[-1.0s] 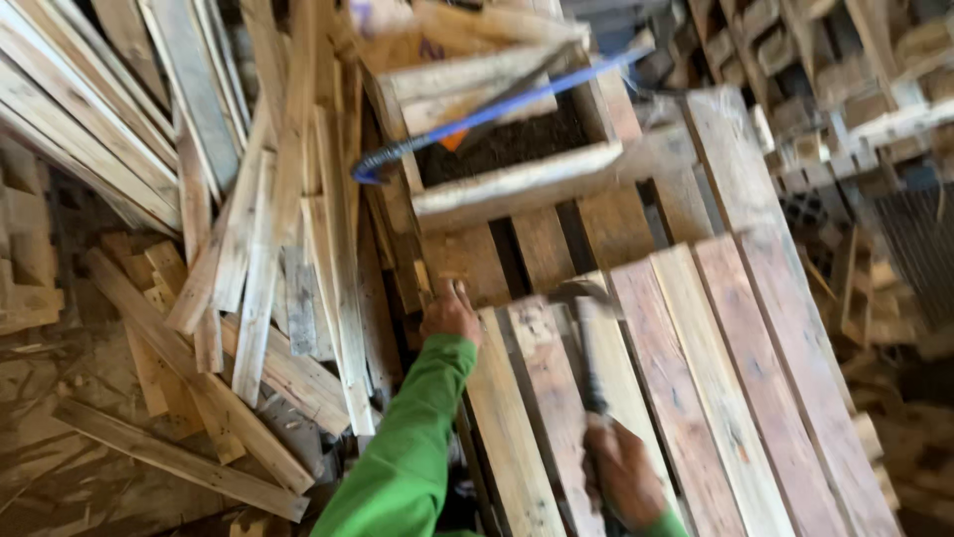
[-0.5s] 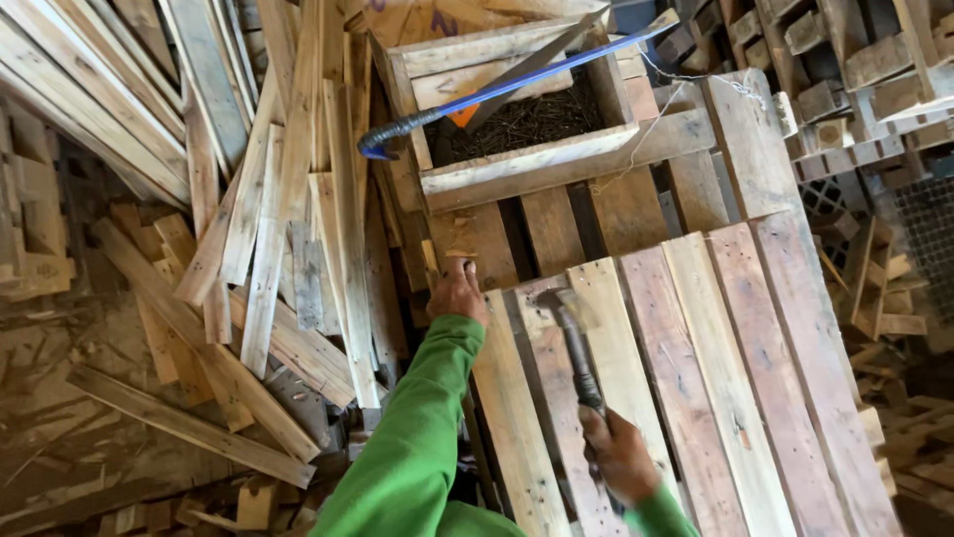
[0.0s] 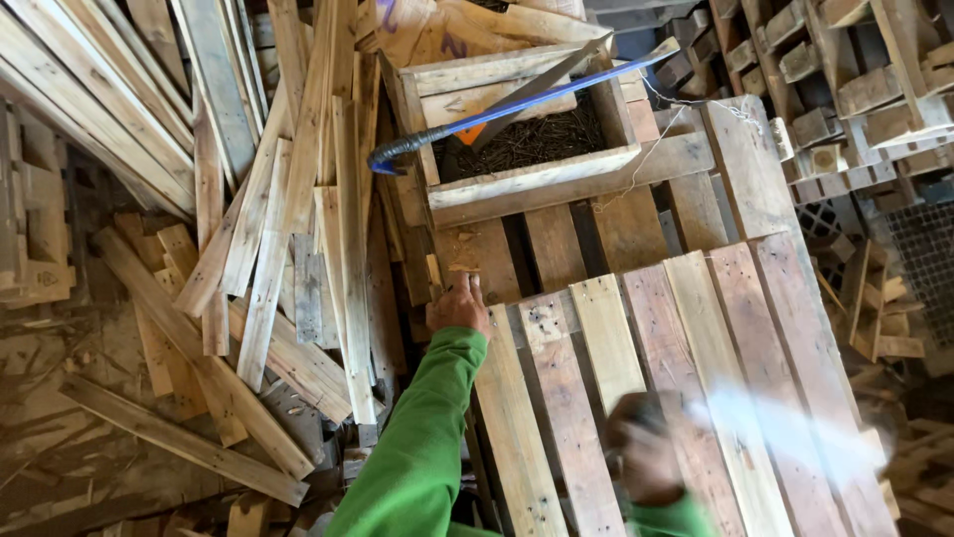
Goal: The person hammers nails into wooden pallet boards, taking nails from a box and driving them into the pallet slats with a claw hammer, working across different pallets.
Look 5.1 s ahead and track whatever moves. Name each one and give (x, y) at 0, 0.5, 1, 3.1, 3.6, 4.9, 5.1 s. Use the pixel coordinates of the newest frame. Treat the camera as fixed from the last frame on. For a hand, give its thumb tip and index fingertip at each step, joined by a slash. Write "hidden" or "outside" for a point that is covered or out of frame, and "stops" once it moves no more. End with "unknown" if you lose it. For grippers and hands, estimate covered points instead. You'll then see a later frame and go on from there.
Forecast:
claw hammer with dark grip: (738, 418) (619, 404) (546, 396) (581, 407) (580, 405) outside outside
handful of dark nails: hidden hidden hidden hidden hidden (636, 527) (659, 534)
left hand: (447, 288)/(457, 265) (473, 279)/(465, 275) (481, 285)/(472, 273) unknown
right hand: (638, 414)/(628, 428) (771, 438)/(712, 410) (536, 427)/(542, 421) (570, 471)/(586, 481) (569, 469)/(588, 482) outside outside

